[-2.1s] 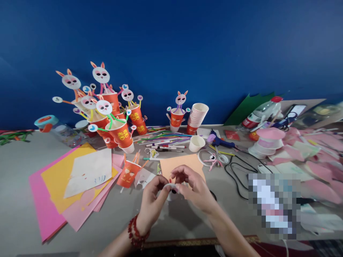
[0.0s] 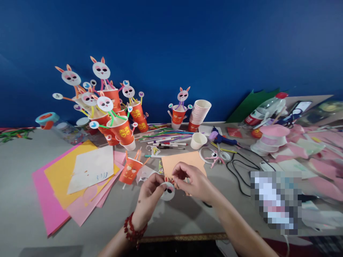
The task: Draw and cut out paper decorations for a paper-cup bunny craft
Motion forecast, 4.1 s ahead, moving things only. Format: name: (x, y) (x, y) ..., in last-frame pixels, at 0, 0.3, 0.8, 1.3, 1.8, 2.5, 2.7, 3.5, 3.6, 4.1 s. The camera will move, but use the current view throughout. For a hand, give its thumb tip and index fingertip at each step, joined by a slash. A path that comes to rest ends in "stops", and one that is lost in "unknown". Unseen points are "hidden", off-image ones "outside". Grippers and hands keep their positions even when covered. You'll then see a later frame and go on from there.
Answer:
white paper bunny face cutout: (168, 191) (168, 190) (169, 189) (169, 188) (169, 187) (169, 186) (169, 185) (169, 183) stops
left hand: (167, 182)/(165, 188) (168, 181)/(166, 187) (168, 181)/(166, 186) (166, 179)/(164, 185) (166, 179)/(165, 185) (165, 178)/(165, 183) (165, 178)/(165, 184) (166, 177)/(164, 183) (166, 177)/(164, 183) (166, 179)/(167, 180)
right hand: (176, 180)/(175, 179) (177, 180)/(174, 179) (176, 179)/(174, 178) (175, 177)/(173, 172) (173, 176)/(175, 181) stops

